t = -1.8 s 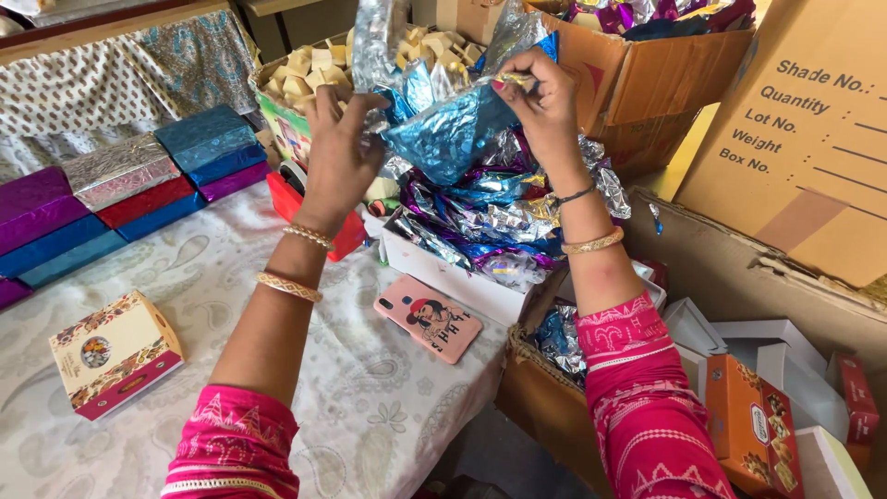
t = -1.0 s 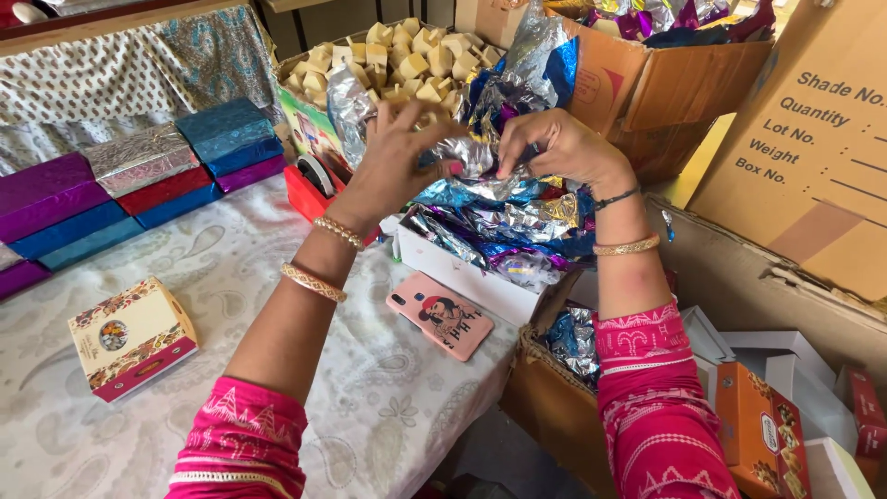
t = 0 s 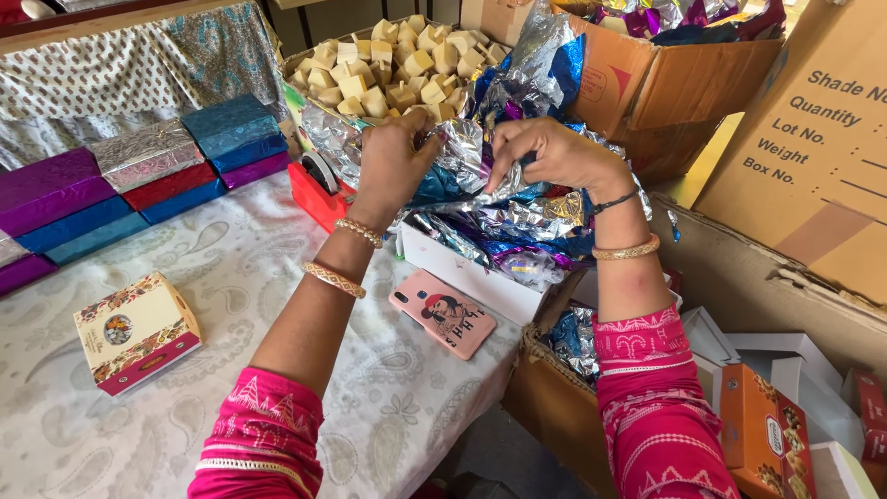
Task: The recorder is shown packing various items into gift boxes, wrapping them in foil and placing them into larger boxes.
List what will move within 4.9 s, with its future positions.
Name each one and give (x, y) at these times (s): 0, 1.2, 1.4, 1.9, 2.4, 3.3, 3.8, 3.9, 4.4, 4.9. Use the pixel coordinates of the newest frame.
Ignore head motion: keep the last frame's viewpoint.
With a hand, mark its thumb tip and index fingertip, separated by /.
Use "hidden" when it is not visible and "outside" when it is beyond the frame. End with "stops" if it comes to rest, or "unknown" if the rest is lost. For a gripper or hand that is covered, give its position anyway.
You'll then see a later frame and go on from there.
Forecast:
blue and silver foil sheet: (464, 164) (433, 169) (445, 191) (475, 141) (489, 90) (474, 127) (525, 106) (519, 102) (483, 111) (552, 65)
crumpled blue and silver foil sheet: (335, 141) (375, 190) (379, 193) (388, 175) (351, 166) (347, 176) (411, 190) (410, 177) (397, 188) (383, 211)
purple and silver foil sheet: hidden (373, 101) (374, 113) (403, 130) (348, 111) (321, 122) (360, 140) (359, 144) (360, 139) (357, 163)
left hand: (442, 142)/(426, 132) (341, 105)/(339, 118) (334, 122)/(316, 109) (383, 208)/(372, 144) (333, 180)/(311, 135) (317, 193)/(299, 153) (436, 227)/(373, 176) (423, 226)/(376, 174) (373, 227)/(354, 178) (348, 261)/(333, 203)
right hand: (525, 185)/(490, 185) (463, 174)/(445, 110) (476, 185)/(472, 162) (516, 127)/(534, 110) (561, 58)/(572, 50) (473, 98)/(495, 29) (433, 166)/(444, 149) (436, 141)/(453, 130) (490, 94)/(501, 92) (583, 15)/(578, 19)

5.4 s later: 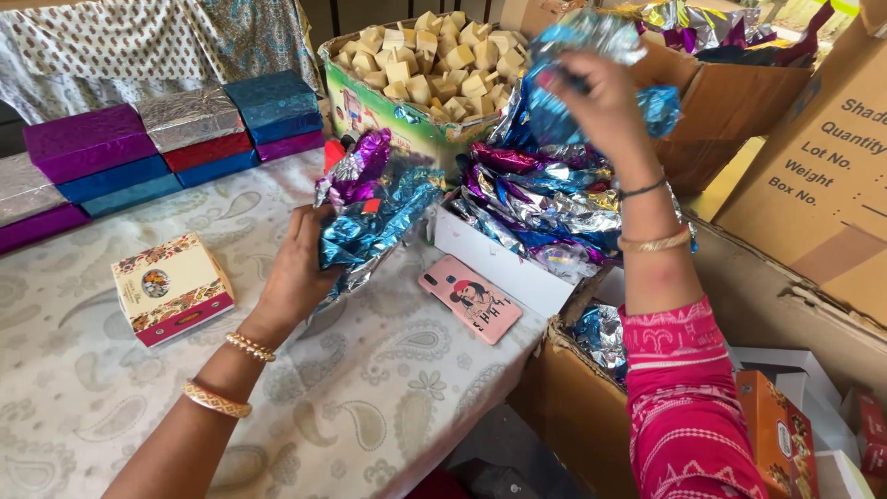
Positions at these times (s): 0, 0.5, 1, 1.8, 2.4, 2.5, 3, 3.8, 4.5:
blue and silver foil sheet: (575, 76) (560, 83) (442, 95) (328, 282) (327, 312) (317, 306) (302, 274) (283, 298) (299, 349)
crumpled blue and silver foil sheet: (377, 222) (384, 259) (276, 217) (167, 276) (238, 303) (241, 303) (242, 311) (262, 311) (293, 327)
purple and silver foil sheet: (358, 169) (363, 211) (261, 160) (226, 190) (277, 245) (279, 241) (234, 247) (246, 257) (313, 191)
left hand: (339, 267)/(332, 207) (332, 303)/(333, 247) (254, 258)/(222, 205) (191, 303)/(166, 267) (261, 322)/(253, 292) (261, 324)/(251, 293) (262, 322)/(247, 294) (270, 339)/(231, 290) (292, 354)/(281, 293)
right hand: (544, 75)/(541, 66) (533, 67)/(537, 65) (451, 110)/(455, 99) (270, 338)/(265, 336) (331, 261)/(323, 257) (329, 237)/(320, 235) (364, 172)/(353, 174) (374, 226)/(349, 208) (344, 187)/(338, 182)

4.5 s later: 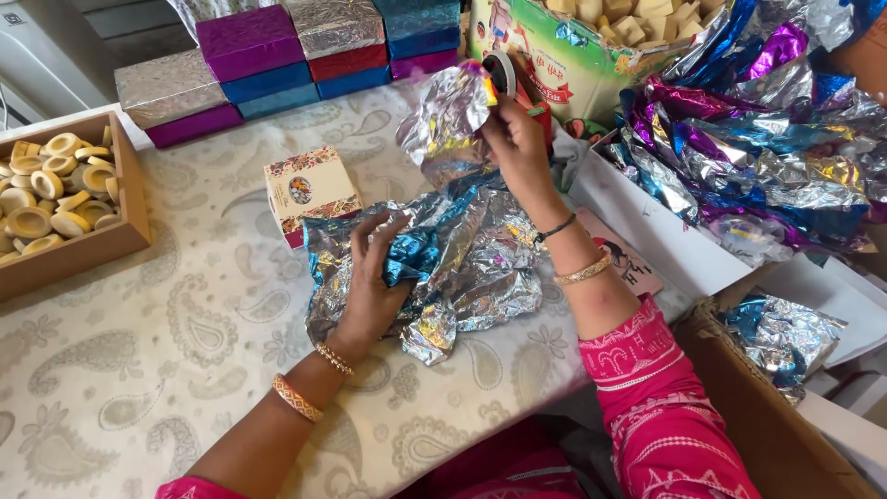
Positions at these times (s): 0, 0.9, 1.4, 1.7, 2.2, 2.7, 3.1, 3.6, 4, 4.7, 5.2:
crumpled blue and silver foil sheet: (413, 256) (419, 259) (429, 272) (434, 266) (432, 266) (438, 255) (440, 248) (434, 236) (435, 238) (422, 236) (405, 250)
purple and silver foil sheet: (448, 118) (412, 160) (427, 167) (451, 142) (487, 107) (589, 73) (728, 148) (712, 127) (700, 107) (734, 29) (647, 201)
left hand: (407, 282)/(407, 221) (414, 292)/(422, 228) (423, 303)/(439, 249) (423, 299)/(435, 242) (419, 301)/(432, 239) (413, 289)/(410, 244) (410, 271)/(394, 233) (398, 255)/(375, 234) (391, 251)/(355, 228) (392, 264)/(365, 225) (385, 254)/(353, 225)
right hand: (481, 118)/(474, 111) (454, 183)/(442, 131) (455, 148)/(450, 131) (487, 121)/(485, 98) (537, 87)/(541, 68) (634, 68)/(622, 45) (725, 82)/(737, 51) (739, 91)/(693, 76) (746, 94)/(705, 63) (836, 32)/(839, 1) (525, 155)/(513, 127)

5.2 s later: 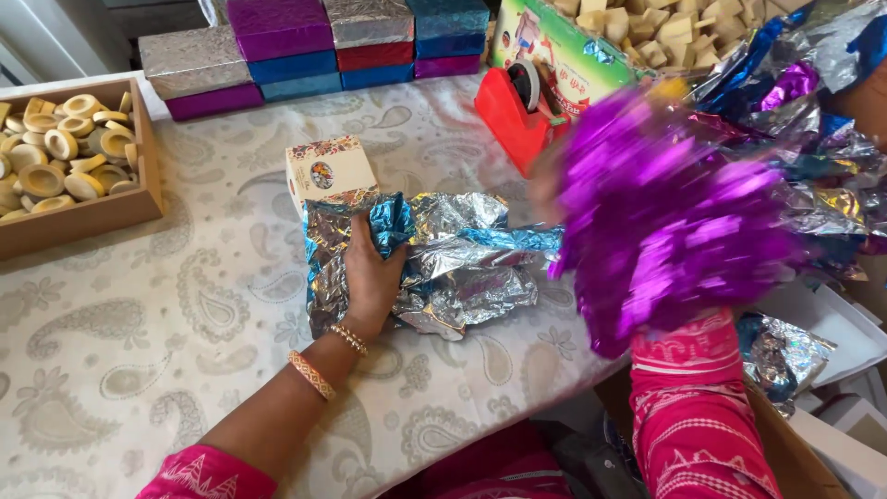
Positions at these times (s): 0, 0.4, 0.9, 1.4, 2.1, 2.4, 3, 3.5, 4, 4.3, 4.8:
crumpled blue and silver foil sheet: (423, 243) (366, 231) (395, 238) (389, 237) (405, 233) (408, 232) (419, 232) stops
purple and silver foil sheet: (668, 215) (479, 283) (539, 232) (533, 236) (517, 245) (533, 233) (553, 200) (550, 207) (563, 221) (549, 214) (540, 195)
left hand: (403, 244)/(375, 213) (395, 235)/(356, 210) (381, 218)/(352, 201) (379, 222)/(363, 211) (421, 250)/(390, 205) (394, 257)/(402, 222) (389, 258)/(398, 229) (401, 260)/(409, 239) (429, 265)/(448, 235) (417, 266)/(432, 229) (423, 273)/(443, 250)
right hand: (557, 161)/(545, 133) (471, 233)/(464, 211) (500, 171)/(484, 170) (499, 192)/(486, 183) (493, 196)/(486, 187) (512, 175)/(500, 159) (534, 153)/(523, 142) (540, 142)/(533, 129) (528, 183)/(514, 154) (543, 161)/(529, 158) (533, 140)/(537, 127)

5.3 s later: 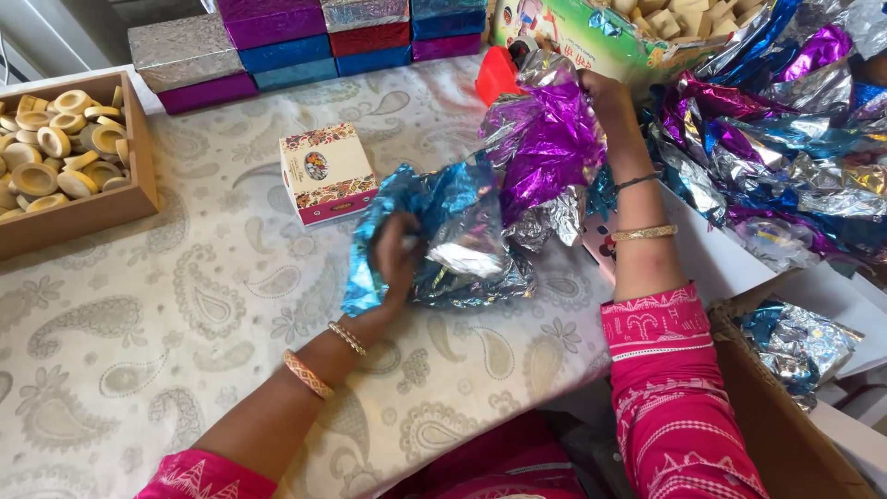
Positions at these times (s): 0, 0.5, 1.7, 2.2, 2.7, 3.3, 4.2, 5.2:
crumpled blue and silver foil sheet: (430, 225) (407, 234) (395, 235) (394, 240) (396, 240) (393, 240) (404, 245) (400, 246)
purple and silver foil sheet: (546, 152) (537, 166) (539, 178) (528, 175) (534, 165) (545, 152) (566, 155) (568, 150)
left hand: (420, 240)/(415, 224) (372, 217)/(350, 207) (439, 277)/(463, 262) (437, 271)/(433, 220) (440, 263)/(411, 211) (444, 268)/(423, 228) (396, 273)/(400, 220) (402, 269)/(412, 236)
right hand: (580, 80)/(571, 91) (551, 117)/(558, 95) (565, 86)/(547, 77) (538, 120)/(536, 85) (551, 103)/(557, 74) (575, 97)/(585, 65) (587, 96)/(592, 66) (585, 75)/(586, 64)

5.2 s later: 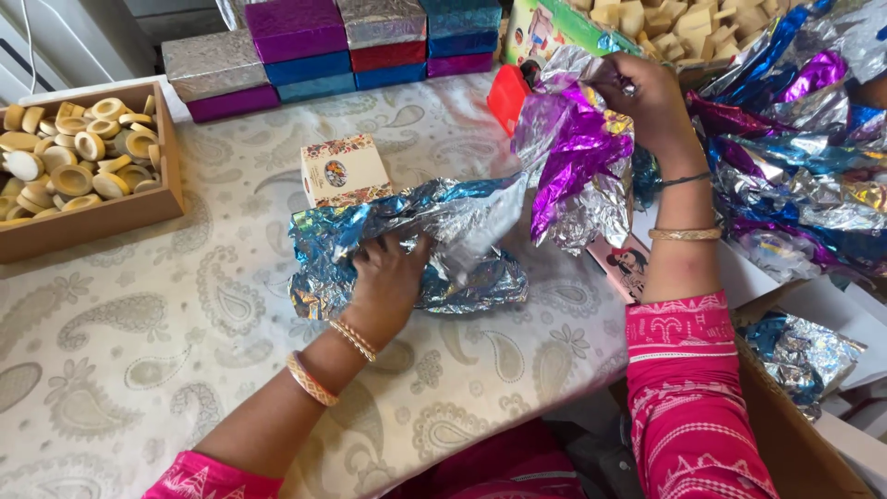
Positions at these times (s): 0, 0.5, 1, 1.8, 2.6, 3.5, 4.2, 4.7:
crumpled blue and silver foil sheet: (409, 247) (404, 251) (400, 248) (398, 249) (350, 256) (342, 264) (356, 229) (369, 226)
purple and silver foil sheet: (575, 155) (584, 181) (577, 170) (553, 79) (464, 254) (434, 278) (425, 296) (425, 296)
left hand: (410, 269)/(420, 237) (438, 284)/(466, 265) (445, 286)/(455, 268) (447, 285)/(454, 258) (442, 289)/(446, 268) (340, 233)/(358, 195) (294, 177)/(280, 186) (317, 192)/(324, 183)
right hand: (593, 82)/(594, 71) (589, 129)/(585, 97) (579, 113)/(570, 92) (598, 26)/(607, 11) (418, 219)/(388, 201) (400, 231)/(394, 223) (404, 260)/(386, 247) (405, 261)/(392, 245)

